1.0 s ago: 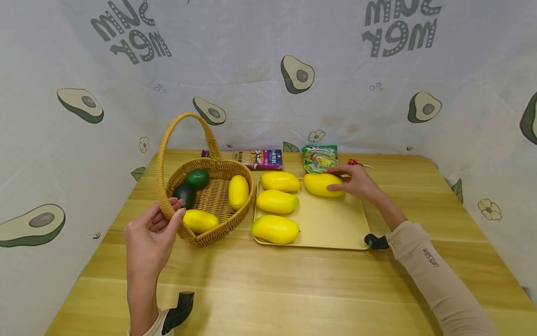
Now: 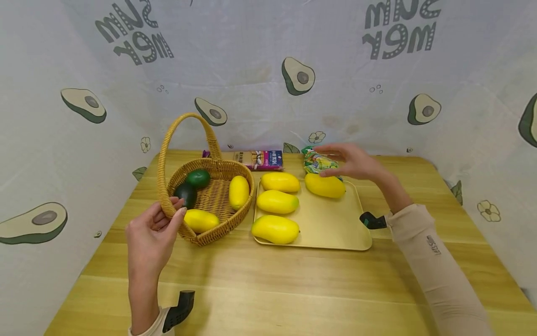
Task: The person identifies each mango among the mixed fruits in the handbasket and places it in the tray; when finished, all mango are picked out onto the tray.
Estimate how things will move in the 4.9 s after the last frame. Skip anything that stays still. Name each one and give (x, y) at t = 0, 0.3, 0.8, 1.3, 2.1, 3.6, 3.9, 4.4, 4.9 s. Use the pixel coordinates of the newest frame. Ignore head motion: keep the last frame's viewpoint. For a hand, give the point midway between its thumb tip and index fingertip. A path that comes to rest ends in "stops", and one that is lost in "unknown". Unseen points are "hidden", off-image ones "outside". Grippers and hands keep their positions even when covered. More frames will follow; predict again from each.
yellow mango: (201, 221) (201, 221) (201, 221) (201, 221) (201, 221) (206, 207) (209, 201) (220, 195) (236, 193)
right hand: (327, 163) (296, 164) (231, 172) (205, 185) (201, 203) (203, 200) (209, 191) (226, 187) (245, 187)

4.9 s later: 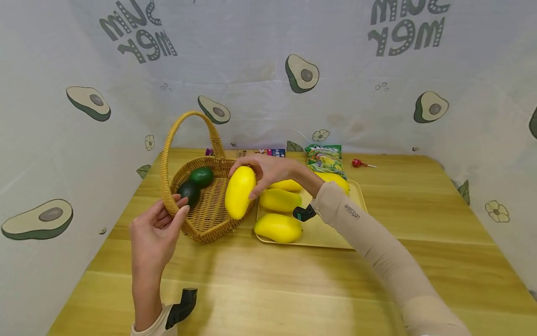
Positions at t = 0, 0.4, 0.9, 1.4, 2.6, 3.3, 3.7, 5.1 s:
yellow mango: (240, 192) (261, 198) (286, 203) (308, 205) (329, 206) (329, 205) (330, 204) (334, 210)
right hand: (248, 186) (270, 190) (296, 203) (319, 205) (341, 209) (342, 208) (343, 206) (328, 199)

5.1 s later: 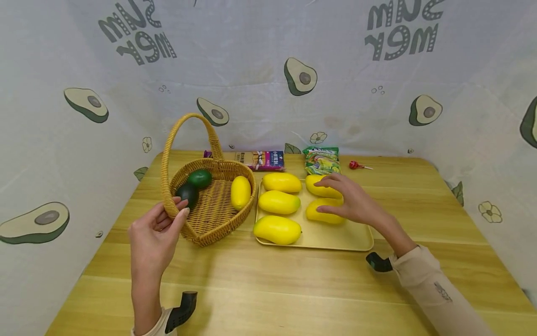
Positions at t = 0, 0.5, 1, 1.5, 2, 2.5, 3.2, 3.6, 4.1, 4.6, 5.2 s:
yellow mango: (241, 192) (241, 192) (241, 192) (241, 192) (241, 192) (213, 195) (212, 196) (211, 195) (214, 193) (229, 186) (270, 191)
right hand: (326, 200) (269, 191) (242, 203) (235, 183) (223, 172) (219, 178) (225, 186) (223, 186) (223, 183) (240, 178) (284, 184)

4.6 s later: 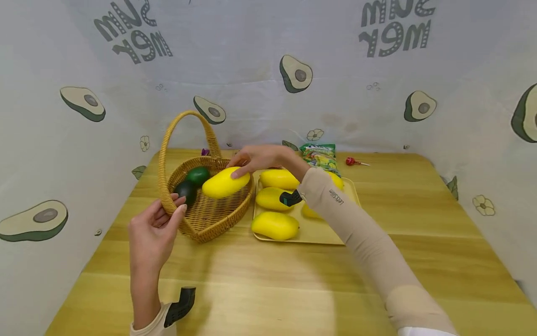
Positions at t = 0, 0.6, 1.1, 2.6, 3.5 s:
yellow mango: (226, 183) (267, 187) (296, 198) (332, 228) (334, 227)
right hand: (237, 175) (279, 181) (314, 193) (350, 229) (352, 227)

